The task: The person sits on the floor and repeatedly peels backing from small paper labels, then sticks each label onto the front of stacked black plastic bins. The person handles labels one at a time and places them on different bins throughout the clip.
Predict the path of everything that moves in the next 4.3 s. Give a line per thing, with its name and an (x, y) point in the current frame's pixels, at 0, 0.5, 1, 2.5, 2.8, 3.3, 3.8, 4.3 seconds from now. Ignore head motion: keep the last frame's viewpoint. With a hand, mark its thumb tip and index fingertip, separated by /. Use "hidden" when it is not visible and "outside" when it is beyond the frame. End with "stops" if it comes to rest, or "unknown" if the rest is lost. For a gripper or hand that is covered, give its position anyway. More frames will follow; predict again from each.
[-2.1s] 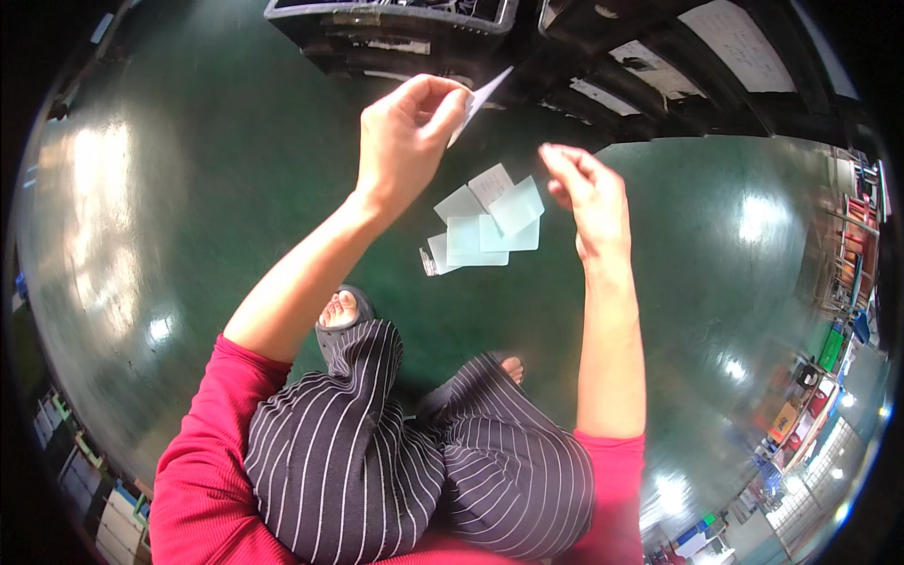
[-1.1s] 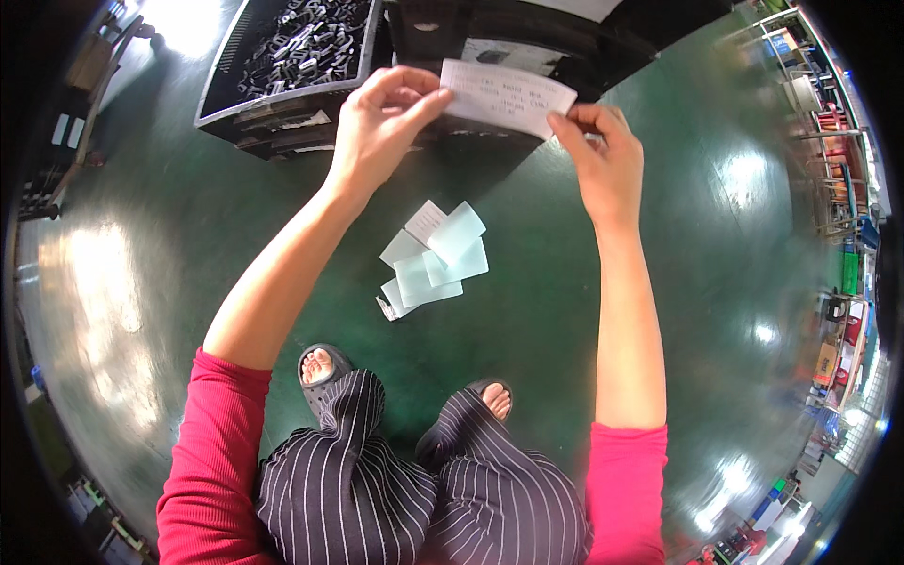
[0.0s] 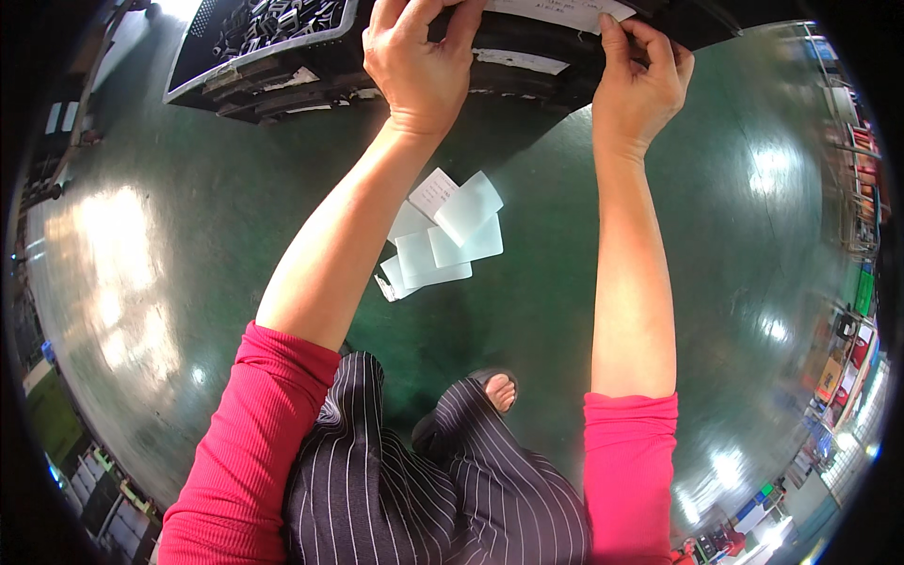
white handwritten label: (434, 192) (434, 192) (434, 192) (434, 192) (434, 192) (439, 193) (451, 186) (445, 178)
pale blue backing sheet: (468, 208) (468, 208) (468, 208) (468, 208) (468, 208) (467, 212) (460, 312) (460, 312)
left hand: outside (478, 2)/outside (481, 3)/(474, 2) (288, 48)/(297, 15) (309, 82)/(316, 55) (420, 198)/(427, 178) (433, 171)/(434, 160) (415, 191)/(424, 148)
right hand: (600, 21)/(617, 26) (599, 22)/(616, 31) (615, 27)/(654, 48) (525, 22)/(529, 23) (590, 47)/(595, 51) (494, 213)/(514, 200) (507, 233)/(517, 216) (485, 185)/(488, 196)

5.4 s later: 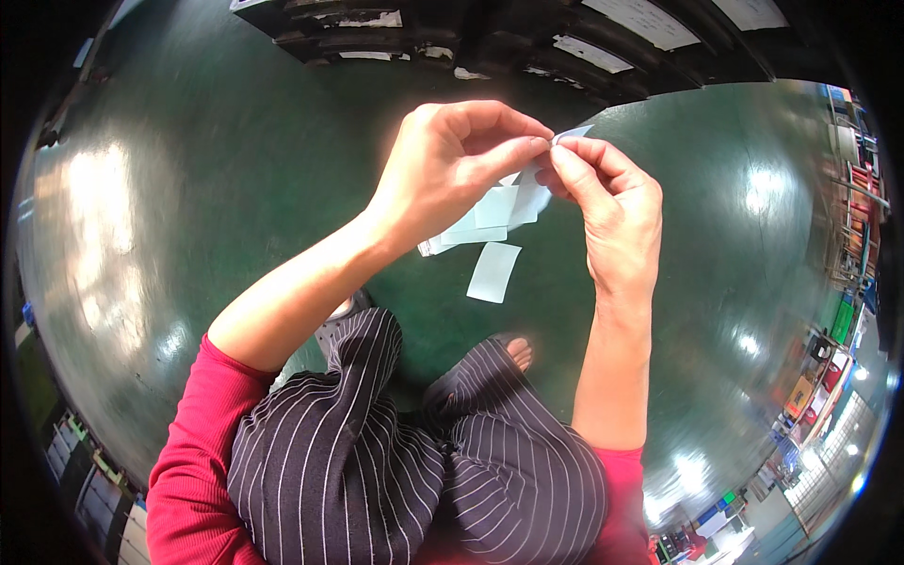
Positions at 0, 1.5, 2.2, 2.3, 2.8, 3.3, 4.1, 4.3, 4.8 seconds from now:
left hand: (536, 151)/(542, 138) (543, 149)/(546, 132) (545, 150)/(549, 133) (546, 149)/(550, 132) (540, 146)/(547, 131) (541, 145)/(547, 127) (546, 151)/(550, 137) (550, 151)/(549, 138) (555, 148)/(559, 139)

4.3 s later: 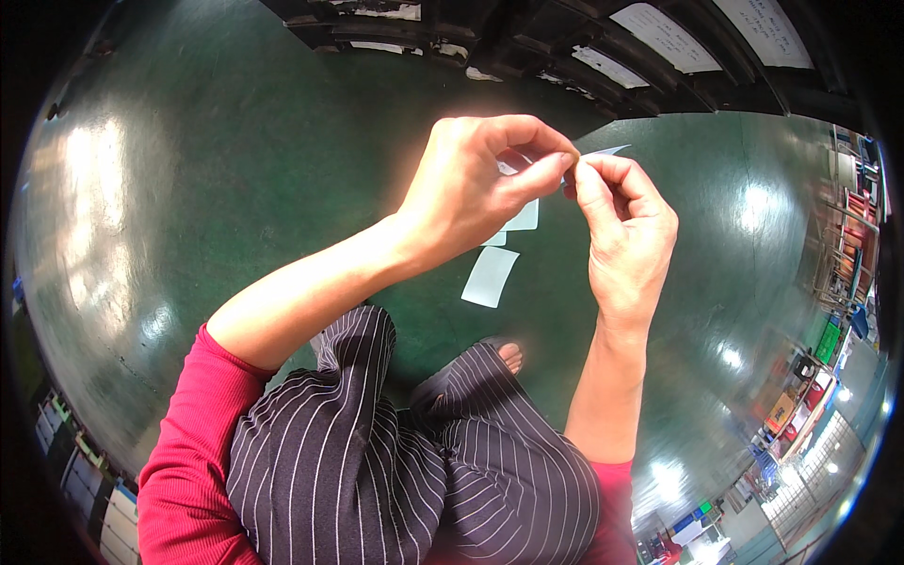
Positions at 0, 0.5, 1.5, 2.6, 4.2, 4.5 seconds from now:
white handwritten label: (590, 155) (583, 168) (485, 115) (557, 87) (607, 75) (609, 73)
pale blue backing sheet: hidden hidden (505, 212) (526, 210) stops
left hand: (567, 167)/(566, 153) (574, 165)/(576, 155) (451, 86)/(457, 93) (479, 82)/(439, 25) (553, 55)/(553, 50) (553, 54)/(554, 49)
right hand: (578, 168)/(575, 165) (584, 166)/(580, 165) (539, 203)/(533, 208) (571, 143)/(584, 141) (623, 86)/(634, 95) (621, 83)/(635, 97)

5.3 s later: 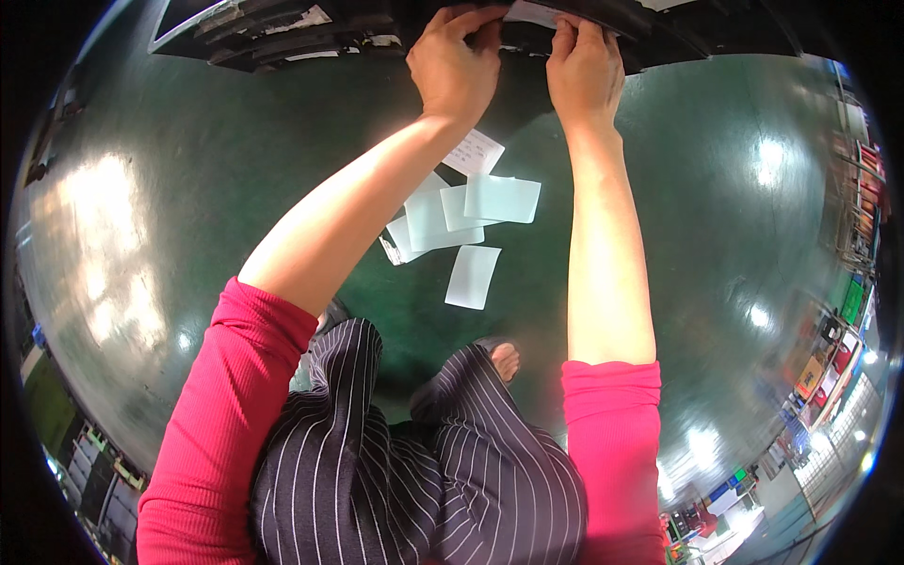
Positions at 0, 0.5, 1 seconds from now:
white handwritten label: (537, 14) (574, 23) (574, 23)
left hand: (487, 25)/(490, 12) (408, 52)/(418, 27) (354, 79)/(366, 53)
right hand: (566, 24)/(571, 14) (520, 19)/(526, 15) (521, 23)/(519, 18)

